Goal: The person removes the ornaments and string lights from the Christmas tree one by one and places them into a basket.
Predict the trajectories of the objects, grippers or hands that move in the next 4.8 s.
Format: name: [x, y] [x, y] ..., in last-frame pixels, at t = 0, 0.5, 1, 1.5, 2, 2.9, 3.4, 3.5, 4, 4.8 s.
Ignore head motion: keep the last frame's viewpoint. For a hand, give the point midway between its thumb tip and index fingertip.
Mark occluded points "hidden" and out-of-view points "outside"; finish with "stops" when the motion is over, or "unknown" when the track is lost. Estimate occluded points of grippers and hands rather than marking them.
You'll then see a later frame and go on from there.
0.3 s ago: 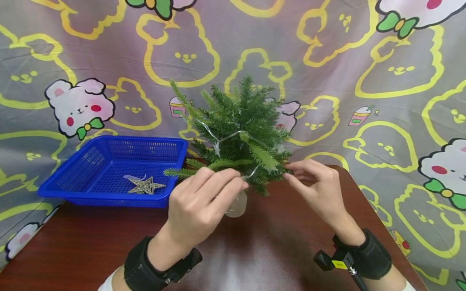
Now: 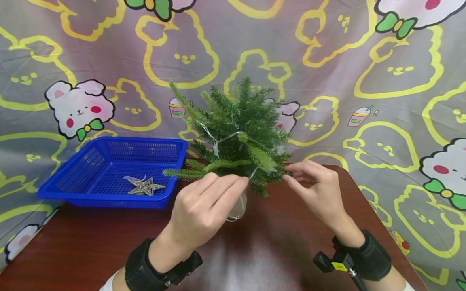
star string lights with battery box: [244, 168] [241, 169] [234, 170] [231, 168] stops
left hand: [242, 179] [228, 187] [227, 194] [220, 180] [220, 170] [210, 177] [215, 180] [218, 183] [219, 176] [226, 186]
right hand: [285, 174] [281, 180] [278, 185] [276, 187] [273, 190] [263, 196] [258, 196] [257, 196] [252, 197] [245, 198]

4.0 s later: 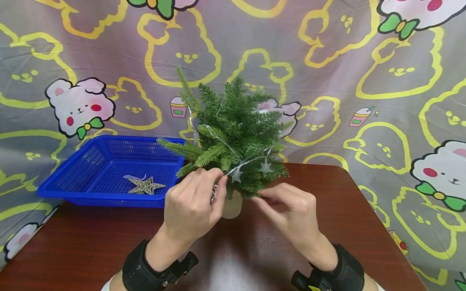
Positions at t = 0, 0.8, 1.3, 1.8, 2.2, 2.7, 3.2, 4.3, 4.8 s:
left hand: [222, 177] [229, 187] [227, 176] [238, 182] [232, 183] [229, 173] [237, 191] [225, 189] [219, 168]
right hand: [255, 197] [247, 198] [244, 198] [249, 199] [281, 179] [284, 172] [279, 178] [271, 192] [262, 201]

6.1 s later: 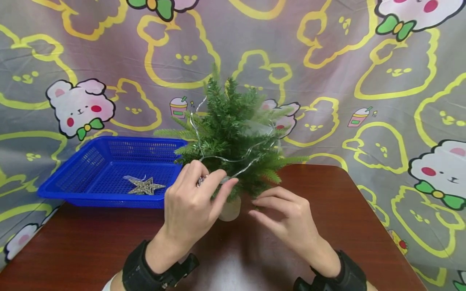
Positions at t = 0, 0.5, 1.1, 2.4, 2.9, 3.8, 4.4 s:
left hand: [230, 177] [224, 177] [226, 180] [229, 186] [221, 184] [222, 174] [221, 169]
right hand: [250, 209] [246, 212] [272, 196] [289, 174] [280, 186] [259, 197] [249, 201]

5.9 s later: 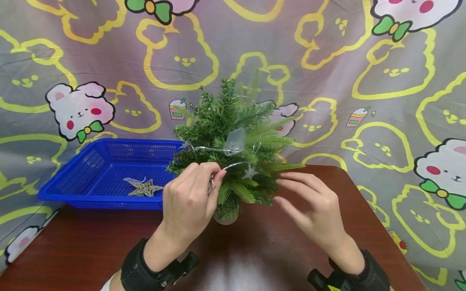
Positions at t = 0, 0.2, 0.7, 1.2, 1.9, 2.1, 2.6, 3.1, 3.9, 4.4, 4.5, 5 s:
star string lights with battery box: [229, 159] [229, 159] [230, 160] [227, 160] [223, 158] [222, 158] [216, 156] [211, 155] [211, 146] stops
left hand: [221, 172] [220, 168] [222, 171] [215, 167] [215, 170] [214, 168] [206, 165] [198, 166] [191, 163] [192, 145] [196, 142] [195, 153]
right hand: [276, 190] [276, 186] [275, 191] [272, 195] [266, 202] [262, 205] [253, 210] [247, 212] [240, 217] [235, 219] [233, 220] [243, 221]

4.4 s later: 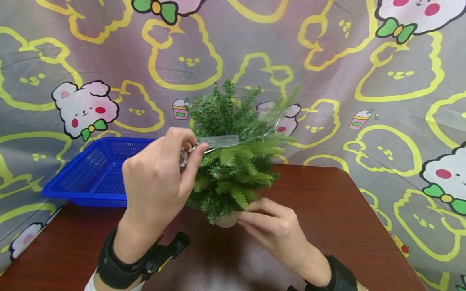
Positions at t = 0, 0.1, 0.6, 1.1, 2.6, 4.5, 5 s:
star string lights with battery box: [215, 146] [214, 146] [217, 147] [218, 147] [218, 148] [223, 162] [222, 159]
left hand: [197, 145] [201, 143] [200, 153] [194, 150] [188, 152] [200, 165] [196, 155]
right hand: [237, 219] [236, 219] [246, 220] [299, 159] [305, 106] [299, 128] [292, 131]

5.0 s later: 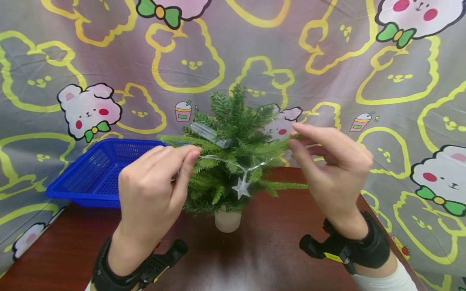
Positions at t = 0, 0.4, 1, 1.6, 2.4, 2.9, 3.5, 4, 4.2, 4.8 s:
star string lights with battery box: [224, 160] [229, 164] [236, 172] [239, 168] [241, 171] [242, 170] [234, 169] [240, 167] [237, 162] [234, 163]
right hand: [293, 133] [291, 133] [285, 136] [286, 135] [305, 161] [291, 199] [284, 209] [271, 218] [266, 220] [246, 227]

